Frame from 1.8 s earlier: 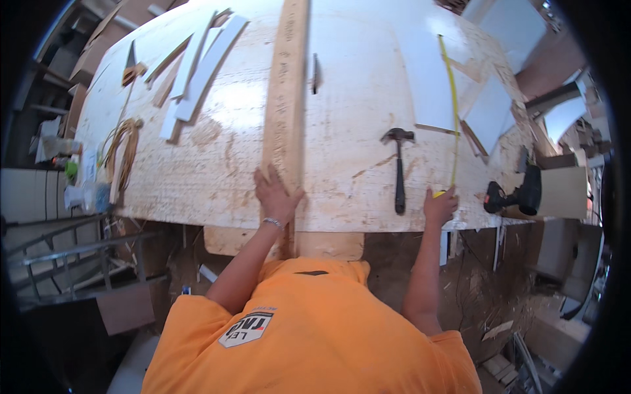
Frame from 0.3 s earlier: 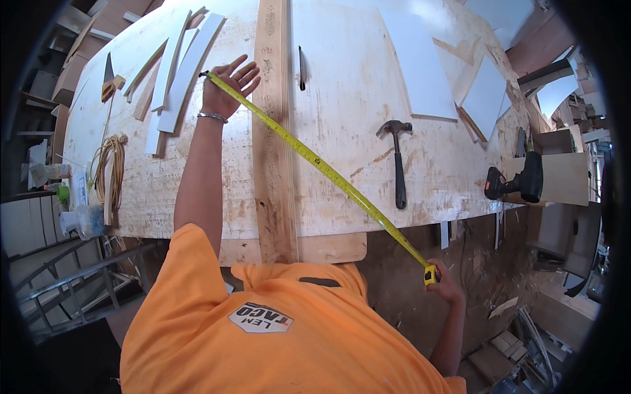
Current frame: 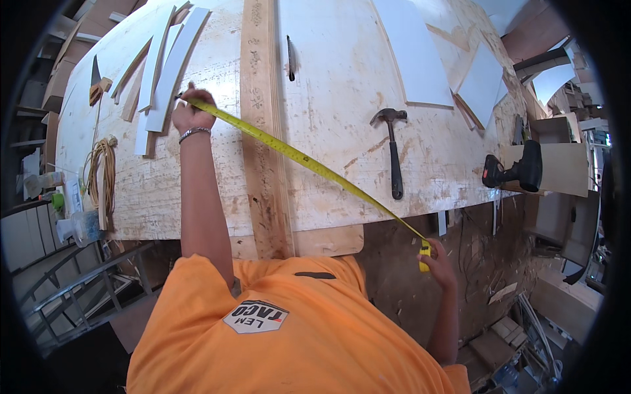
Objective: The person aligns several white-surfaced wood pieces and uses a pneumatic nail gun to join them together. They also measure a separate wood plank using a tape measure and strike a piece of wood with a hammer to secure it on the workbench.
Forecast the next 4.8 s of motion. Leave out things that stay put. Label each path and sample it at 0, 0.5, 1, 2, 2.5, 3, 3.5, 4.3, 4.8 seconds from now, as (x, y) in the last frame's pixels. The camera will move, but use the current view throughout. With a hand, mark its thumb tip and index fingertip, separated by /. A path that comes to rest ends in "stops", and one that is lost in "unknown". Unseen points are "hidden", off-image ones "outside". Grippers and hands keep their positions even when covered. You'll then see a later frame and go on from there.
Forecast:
yellow tape measure: (425, 256) (357, 189) (422, 176) (426, 127) (420, 124) (420, 125) (425, 128) (422, 125) (394, 116)
long wooden plank: (260, 94) (260, 94) (260, 94) (262, 84) (262, 85) (264, 86) (268, 83) (264, 84) (261, 92)
left hand: (176, 99)/(189, 84) (239, 99)/(245, 94) (276, 105)/(277, 97) (285, 107)/(241, 97) (286, 108)/(244, 97) (286, 108)/(249, 96) (289, 111)/(252, 94) (287, 109)/(253, 97) (283, 105)/(251, 92)
right hand: (419, 259)/(426, 242) (345, 193)/(368, 173) (414, 177)/(438, 170) (312, 65)/(311, 62) (315, 63)/(313, 64) (318, 64)/(316, 64) stops

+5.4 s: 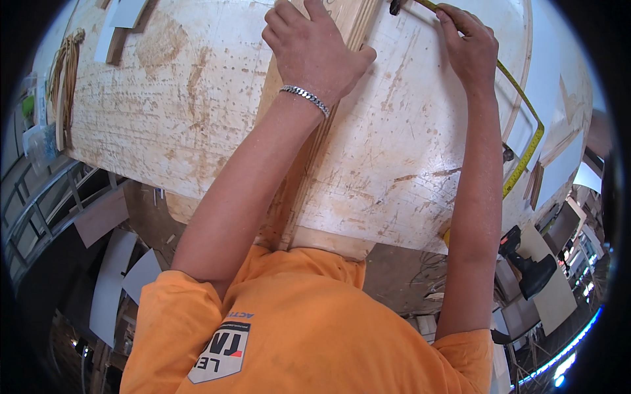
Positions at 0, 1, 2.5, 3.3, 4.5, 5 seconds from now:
yellow tape measure: (447, 237) (450, 238) (448, 255) stops
black claw hammer: (507, 155) (507, 155) (514, 171) (395, 155) outside outside
long wooden plank: (345, 18) (345, 12) outside (340, 7) outside outside
left hand: (360, 48)/outside (359, 48)/outside (352, 41)/outside (356, 41)/outside (347, 32)/outside (347, 33)/outside
right hand: (442, 16)/(443, 10) (439, 14)/(438, 7) (505, 171)/(505, 159) (378, 166)/(383, 147) outside outside

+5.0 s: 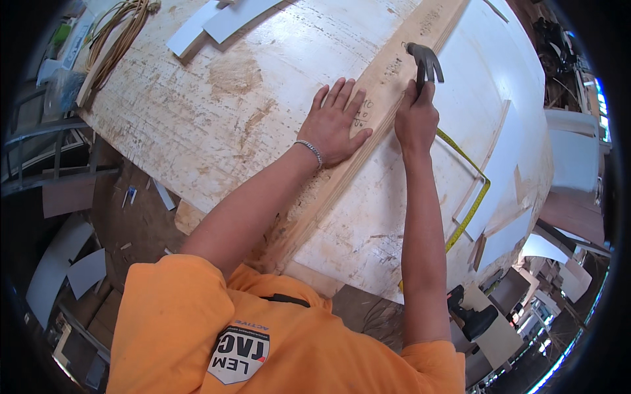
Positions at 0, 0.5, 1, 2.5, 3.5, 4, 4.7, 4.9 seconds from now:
yellow tape measure: (401, 287) (401, 287) (401, 287) (268, 175) (261, 157) stops
black claw hammer: (421, 81) (421, 78) (429, 163) (399, 224) stops
long wooden plank: (377, 98) (376, 93) (381, 93) (346, 144) stops
left hand: (369, 127)/(360, 88) (367, 128)/(359, 88) (366, 127)/(358, 87) (188, 190)/(178, 168) (212, 268)/(205, 263) (254, 269)/(248, 264) (315, 173)/(304, 165) (310, 163)/(302, 153)
right hand: (407, 81)/(412, 86) (412, 76)/(419, 81) (419, 164)/(423, 162) (247, 196)/(283, 166) (287, 326)/(289, 321) (281, 316)/(290, 314) (285, 308)/(291, 311) (287, 306)/(294, 310)

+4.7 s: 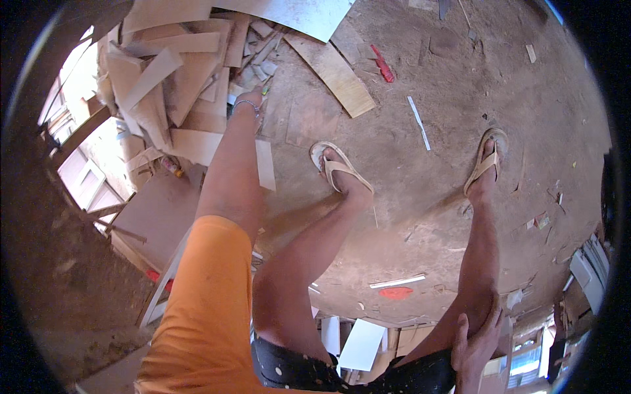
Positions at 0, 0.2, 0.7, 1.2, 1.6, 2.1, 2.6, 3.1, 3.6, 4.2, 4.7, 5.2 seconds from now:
white-faced wood strip: hidden hidden (248, 92) (443, 176) (480, 342) (119, 368) (80, 305) (66, 296) (58, 271) (81, 302) (96, 314) (91, 306)
left hand: (262, 85)/(257, 101) (254, 90)/(241, 103) (291, 100)/(279, 110) (505, 248)/(498, 244) outside outside/(290, 392) outside/(181, 373) (144, 389)/(133, 372) (104, 324)/(91, 312) (158, 367)/(140, 355) (170, 370)/(143, 355) (167, 362)/(136, 343)
right hand: (466, 315)/(500, 294) (466, 313)/(501, 292) (484, 312)/(513, 288) (493, 308)/(514, 291) (526, 286)/(503, 275) outside/(94, 392) (59, 271)/(45, 239) (57, 265)/(49, 237) (53, 262)/(48, 238) unknown

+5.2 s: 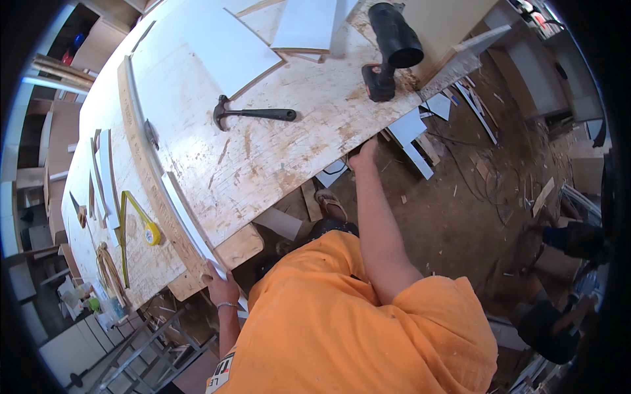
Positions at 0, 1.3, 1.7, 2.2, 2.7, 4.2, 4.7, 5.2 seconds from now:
white-faced wood strip: (192, 225) (192, 215) (207, 237) (103, 250) (189, 215) (235, 228) (198, 217) (188, 203)
left hand: (228, 272)/(205, 259) (227, 252)/(205, 255) (247, 292)/(248, 285) (138, 358)/(127, 353) (235, 272)/(203, 261) (248, 251)/(230, 244) (224, 246)/(207, 241) (208, 227)/(195, 221)
right hand: (373, 128)/(360, 121) (201, 220)/(194, 198) (202, 222)/(190, 206) (118, 269)/(117, 258) (191, 204)/(191, 206) (206, 176)/(205, 153) (201, 182)/(205, 175) (193, 205)/(191, 189)

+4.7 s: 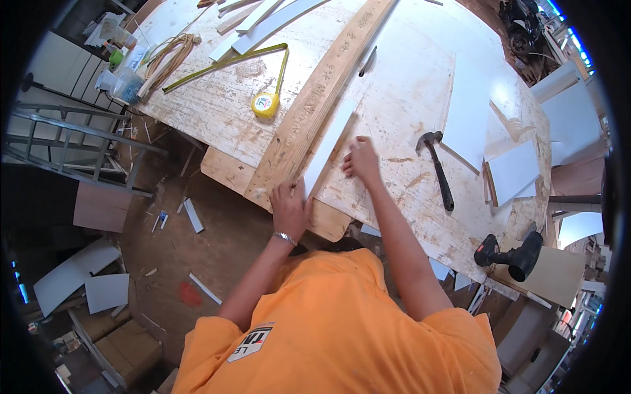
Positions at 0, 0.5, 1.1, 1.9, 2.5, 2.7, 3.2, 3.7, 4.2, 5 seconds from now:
white-faced wood strip: (323, 158) (322, 134) (329, 118) (328, 118) (335, 106) (337, 106) (335, 103) (342, 90) (342, 90) (353, 76)
left hand: (307, 199)/(303, 180) (311, 170)/(309, 151) (322, 144)/(318, 124) (308, 172)/(306, 150) (318, 147)/(317, 126) (316, 157)/(313, 136) (304, 167)/(307, 144) (317, 145)/(316, 124) (312, 154)/(311, 128) (323, 124)/(325, 103)
right hand: (353, 141)/(356, 139) (322, 141)/(332, 128) (334, 117)/(342, 108) (326, 125)/(340, 114) (325, 125)/(339, 113) (328, 124)/(341, 113) (320, 137)/(333, 125) (329, 115)/(341, 104) (322, 133)/(333, 122) (334, 105)/(346, 96)

